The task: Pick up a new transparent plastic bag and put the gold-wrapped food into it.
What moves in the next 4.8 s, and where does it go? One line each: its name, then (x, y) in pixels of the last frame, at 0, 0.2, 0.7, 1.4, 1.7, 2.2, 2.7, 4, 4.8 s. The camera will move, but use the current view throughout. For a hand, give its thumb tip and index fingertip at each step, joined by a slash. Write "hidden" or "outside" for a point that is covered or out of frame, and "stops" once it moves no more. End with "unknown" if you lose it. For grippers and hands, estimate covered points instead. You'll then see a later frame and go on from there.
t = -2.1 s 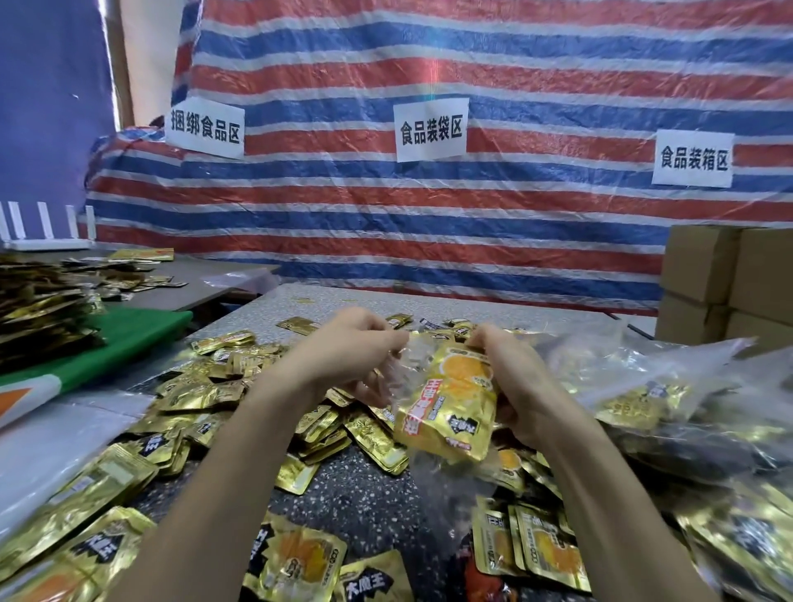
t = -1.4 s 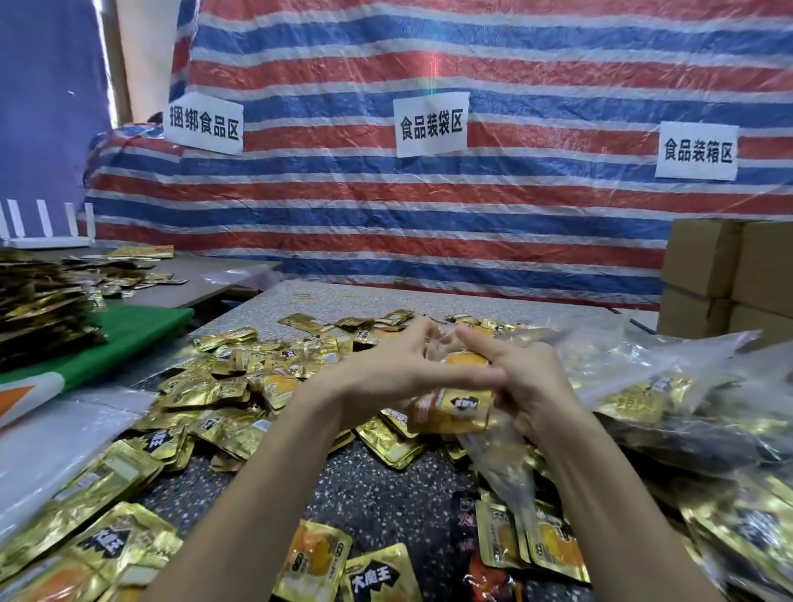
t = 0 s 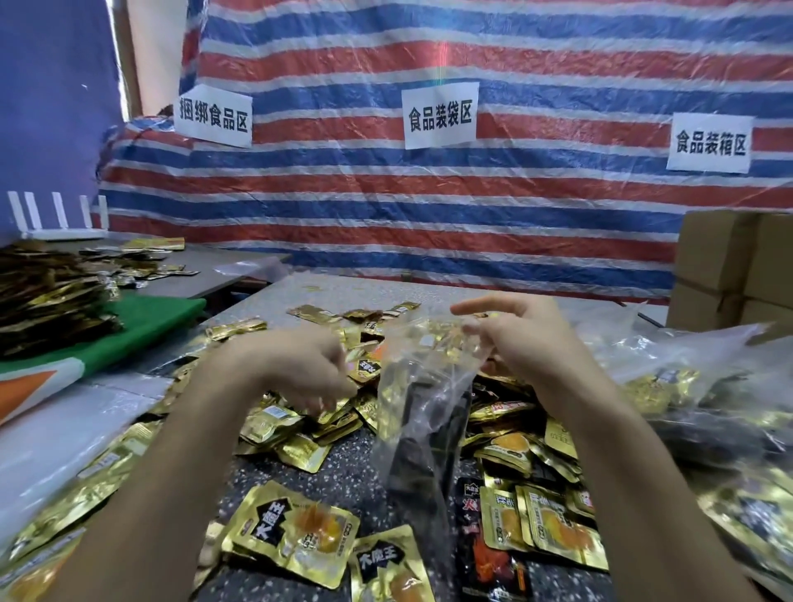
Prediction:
transparent zip bag: (425, 422) (424, 420) (420, 411) (431, 422) (430, 412) (398, 385) (403, 373) (447, 413) (429, 410)
bundle of gold snack packets: (425, 428) (426, 433) (424, 436) (443, 441) (453, 431) (404, 414) (405, 409) (452, 442) (434, 445)
bundle of gold snack packets: (292, 531) (300, 541) (315, 282) (428, 357) (407, 394) (380, 411) (376, 401) (410, 426) (390, 422)
left hand: (360, 377)/(345, 387) (309, 559)/(320, 506) (332, 266)/(319, 281) (474, 300)/(428, 321) (420, 345)/(410, 346) (399, 286)/(407, 292) (352, 290)/(359, 268) (420, 326)/(419, 330) (420, 320)/(411, 319)
right hand: (468, 328)/(444, 311) (468, 328)/(442, 314) (468, 340)/(437, 318) (453, 323)/(437, 319) (482, 338)/(458, 331) (458, 350)/(477, 337) (490, 357)/(484, 332) (419, 325)/(423, 331) (409, 316)/(417, 323)

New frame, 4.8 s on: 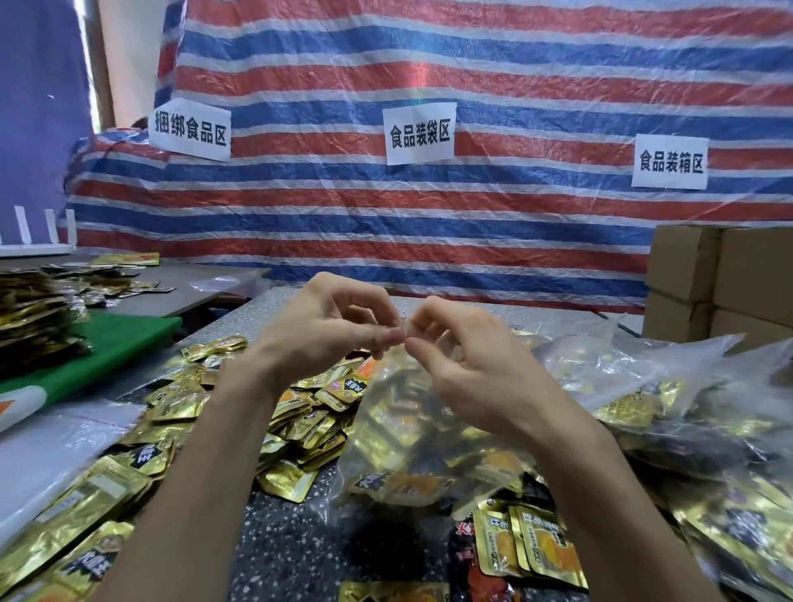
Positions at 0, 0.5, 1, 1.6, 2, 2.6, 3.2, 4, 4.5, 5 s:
transparent zip bag: (421, 434) (426, 406) (411, 400) (405, 388) (400, 381) (432, 417) (438, 427) (425, 420) (417, 432) (479, 382)
bundle of gold snack packets: (428, 472) (432, 437) (412, 447) (406, 439) (402, 432) (458, 480) (459, 490) (443, 472) (415, 469) (470, 417)
bundle of gold snack packets: (396, 475) (401, 440) (387, 448) (382, 442) (382, 435) (441, 483) (445, 493) (428, 475) (403, 463) (446, 410)
left hand: (409, 341)/(400, 339) (393, 308)/(396, 314) (373, 293)/(377, 304) (350, 285)/(353, 295) (343, 285)/(347, 294) (352, 333)/(357, 341) (367, 383)/(367, 391) (362, 371)/(357, 381) (427, 336)/(420, 356) (443, 269)/(451, 284)
right hand: (398, 337)/(407, 344) (434, 335)/(439, 347) (438, 339)/(444, 351) (453, 333)/(476, 350) (456, 332)/(494, 359) (485, 321)/(498, 339) (488, 321)/(495, 340) (489, 329)/(492, 345) (466, 426)/(484, 367) (472, 368)/(463, 355)

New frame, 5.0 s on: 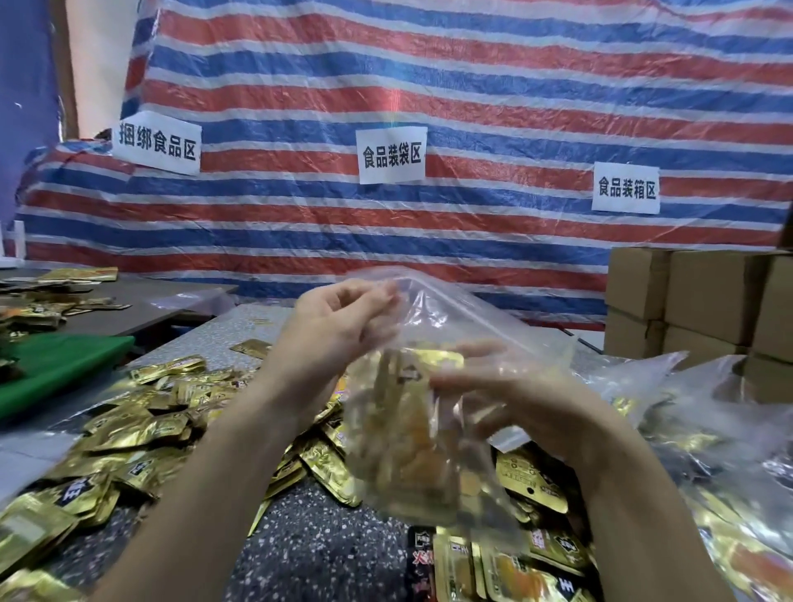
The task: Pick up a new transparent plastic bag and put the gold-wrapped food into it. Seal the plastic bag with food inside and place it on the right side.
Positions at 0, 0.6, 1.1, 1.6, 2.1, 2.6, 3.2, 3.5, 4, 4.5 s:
transparent zip bag: (434, 403) (661, 373) hidden hidden hidden hidden hidden hidden hidden hidden
transparent zip bag with red strip: hidden hidden hidden outside outside (380, 378) (409, 390) (398, 396) (403, 439) (404, 435)
left hand: (394, 289)/(403, 304) (401, 324)/(402, 333) (396, 315)/(394, 310) (8, 510)/outside (37, 434)/(38, 445) (349, 428)/(362, 416) (454, 323)/(425, 341) (368, 348)/(366, 359) (330, 337)/(320, 354) (301, 455)/(281, 413)
right hand: (423, 390)/(417, 376) (567, 362)/(558, 373) (425, 345)/(416, 371) (328, 410)/(329, 413) (328, 388)/(330, 417) (384, 370)/(384, 389) (402, 376)/(413, 398) (410, 359)/(439, 394) (424, 376)/(439, 370) (432, 362)/(442, 370)

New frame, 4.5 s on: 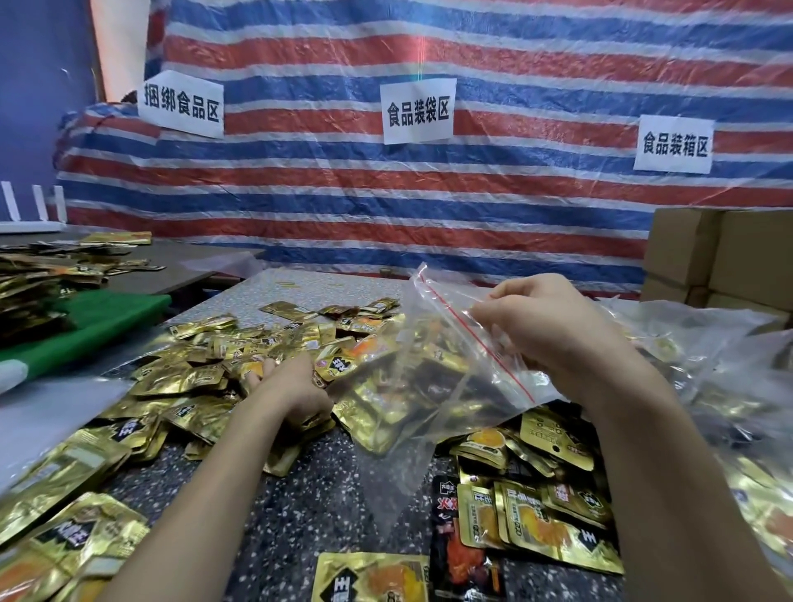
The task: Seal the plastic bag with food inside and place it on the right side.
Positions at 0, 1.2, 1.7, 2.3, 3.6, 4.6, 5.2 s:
transparent zip bag with red strip: (434, 385) (416, 379) (407, 379) (423, 379) (415, 382) (400, 397) (434, 388)
bundle of gold snack packets: hidden (357, 188) (394, 266) (427, 429) (422, 431) (412, 453) (432, 438)
bundle of gold snack packets: hidden hidden hidden hidden (320, 264) (388, 341) (411, 406)
left hand: (330, 407)/(310, 368) (327, 109)/(345, 142) (405, 214)/(400, 241) (368, 261)/(368, 263) (272, 210)/(297, 213) (352, 258)/(362, 269) (445, 310)/(394, 315)
right hand: (463, 316)/(473, 324) (447, 325)/(438, 340) (436, 302)/(419, 306) (467, 288)/(459, 295) (449, 295)/(446, 304) (423, 293)/(429, 308) (459, 281)/(453, 279)

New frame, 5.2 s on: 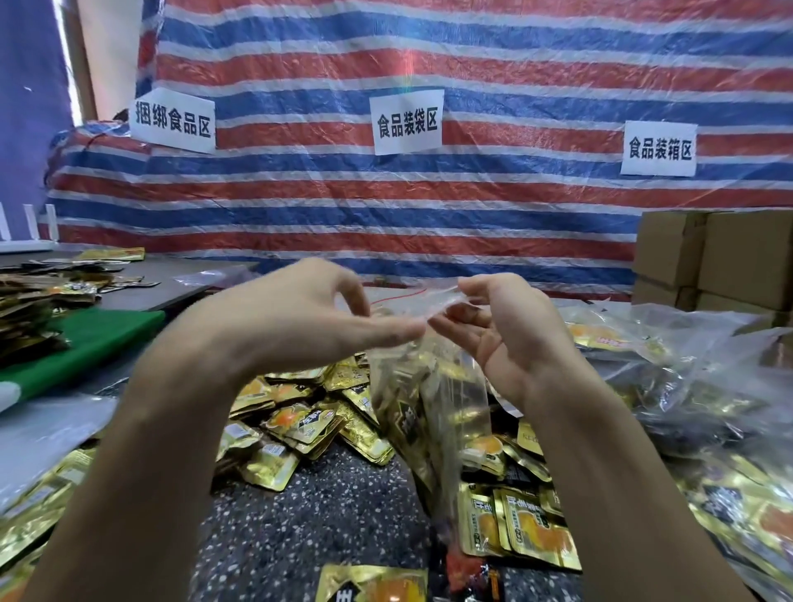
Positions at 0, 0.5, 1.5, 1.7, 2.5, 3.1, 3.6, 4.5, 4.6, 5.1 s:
transparent zip bag with red strip: (428, 397) (387, 415) (374, 395) (392, 399) (418, 427) (428, 439) (433, 446) (429, 428) (426, 426) (421, 427)
bundle of gold snack packets: (428, 447) (362, 464) (365, 443) (391, 451) (413, 473) (417, 483) (422, 486) (427, 476) (425, 473) (418, 468)
bundle of gold snack packets: (406, 416) (371, 427) (359, 421) (383, 428) (392, 466) (391, 482) (392, 486) (403, 471) (399, 468) (387, 462)
left hand: (436, 320)/(386, 326) (362, 304)/(370, 305) (317, 317)/(313, 318) (322, 318)/(318, 317) (377, 341)/(373, 333) (374, 353)/(376, 346) (386, 360)/(384, 354) (399, 327)/(399, 331) (391, 324)/(390, 329) (399, 322)/(398, 329)
right hand: (450, 289)/(444, 288) (442, 259)/(451, 326) (459, 344)/(453, 335) (475, 335)/(462, 315) (376, 333)/(376, 335) (371, 355)/(380, 350) (379, 358)/(387, 354) (400, 337)/(407, 342) stops

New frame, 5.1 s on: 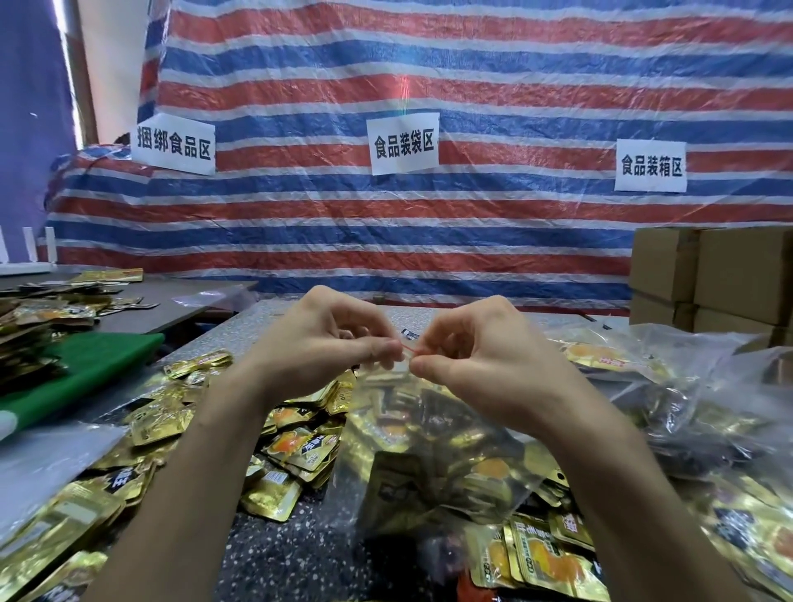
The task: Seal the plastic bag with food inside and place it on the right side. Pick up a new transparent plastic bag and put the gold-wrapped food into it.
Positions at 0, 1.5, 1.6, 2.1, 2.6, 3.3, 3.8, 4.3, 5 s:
transparent zip bag with red strip: (428, 453) (397, 411) (390, 411) (395, 416) (371, 380) (419, 383) (700, 361) (700, 361) hidden
bundle of gold snack packets: (428, 499) (405, 468) (397, 463) (397, 466) (351, 422) (396, 419) hidden hidden hidden
bundle of gold snack packets: (396, 493) (372, 449) (364, 444) (366, 443) (342, 403) (386, 400) hidden hidden hidden
left hand: (405, 349)/(404, 355) (355, 315)/(361, 323) (348, 311)/(354, 322) (347, 312)/(353, 325) (348, 277)/(357, 297) (412, 272)/(420, 276) (444, 305)/(447, 301) (374, 285)/(379, 290) outside
right hand: (401, 360)/(416, 368) (442, 361)/(458, 374) (443, 363)/(466, 377) (461, 363)/(478, 377) (434, 448)/(475, 406) (414, 390)/(422, 389) (576, 339)/(571, 344) (438, 339)/(422, 354) (367, 384)/(364, 388)

